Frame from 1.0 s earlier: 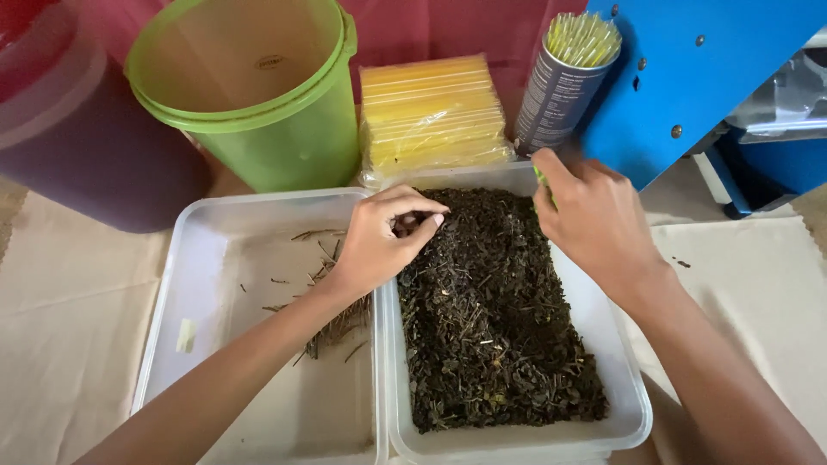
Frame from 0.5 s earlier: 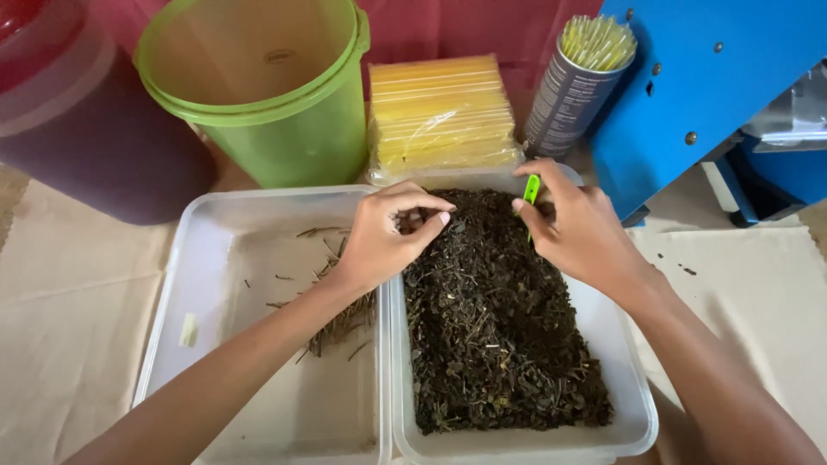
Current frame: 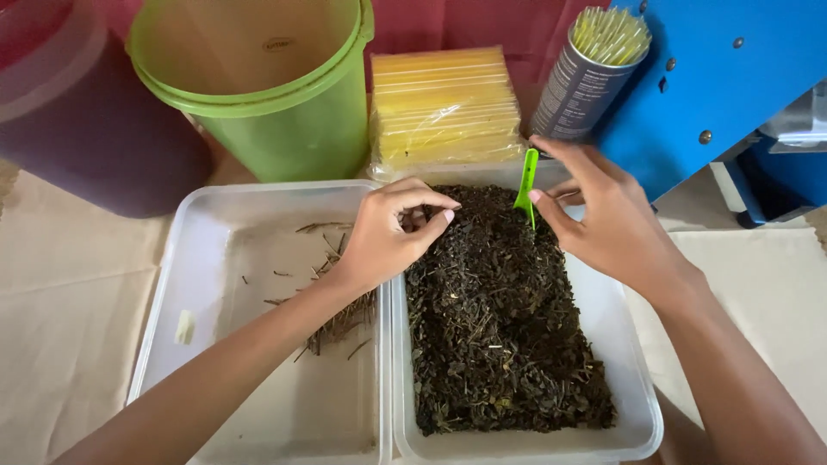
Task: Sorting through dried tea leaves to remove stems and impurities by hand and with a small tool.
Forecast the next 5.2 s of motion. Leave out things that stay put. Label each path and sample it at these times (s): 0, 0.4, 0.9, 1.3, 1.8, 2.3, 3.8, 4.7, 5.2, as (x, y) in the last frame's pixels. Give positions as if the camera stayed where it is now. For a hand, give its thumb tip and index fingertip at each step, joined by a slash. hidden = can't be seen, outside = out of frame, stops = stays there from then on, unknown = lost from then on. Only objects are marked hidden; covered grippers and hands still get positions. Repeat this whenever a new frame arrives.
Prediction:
green plastic scoop: (526, 191) (529, 190) (540, 196) (534, 205) (538, 252) (508, 218) (539, 219) (541, 240) (541, 240)
left hand: (445, 214)/(457, 206) (453, 214)/(461, 206) (451, 217)/(459, 208) (452, 216)/(461, 209) (446, 216)/(458, 208) (441, 202)/(449, 192) (437, 201)/(447, 191) stops
right hand: (543, 197)/(527, 138) (523, 197)/(549, 167) (542, 201)/(523, 188) (532, 214)/(532, 214) (522, 224)/(518, 203) (515, 206)/(509, 184) (537, 195)/(542, 136) (436, 219)/(449, 202) (497, 210)/(481, 222)

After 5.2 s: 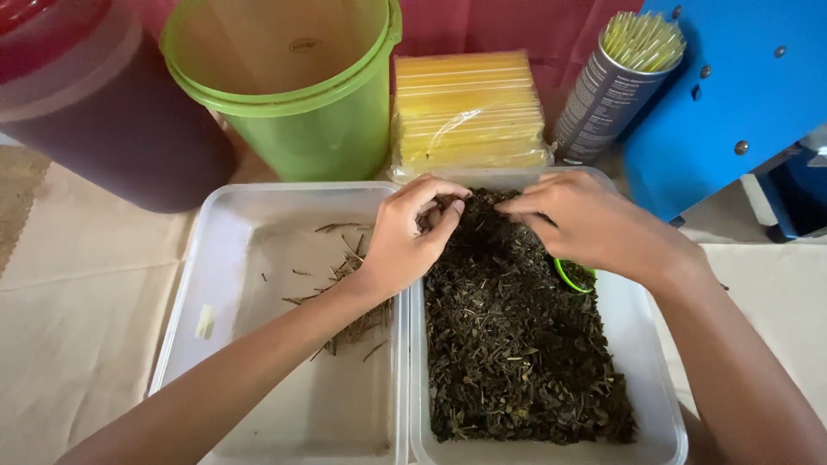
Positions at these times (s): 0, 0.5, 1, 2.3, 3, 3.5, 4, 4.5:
small tea stem with leaf: hidden hidden (512, 258) (524, 236) (488, 225) stops
left hand: (457, 202)/(467, 194) (460, 208)/(471, 201) (461, 210)/(471, 201) (467, 217)/(477, 210) (472, 230)/(487, 210) (477, 230)/(492, 220) (478, 228)/(493, 219) (483, 232)/(488, 224)
right hand: (522, 216)/(504, 227) (517, 266)/(513, 251) (523, 258)/(510, 259) (539, 241)/(532, 236) (513, 230)/(504, 229) (508, 228)/(500, 231) (510, 225)/(504, 230) (508, 230)/(499, 221)

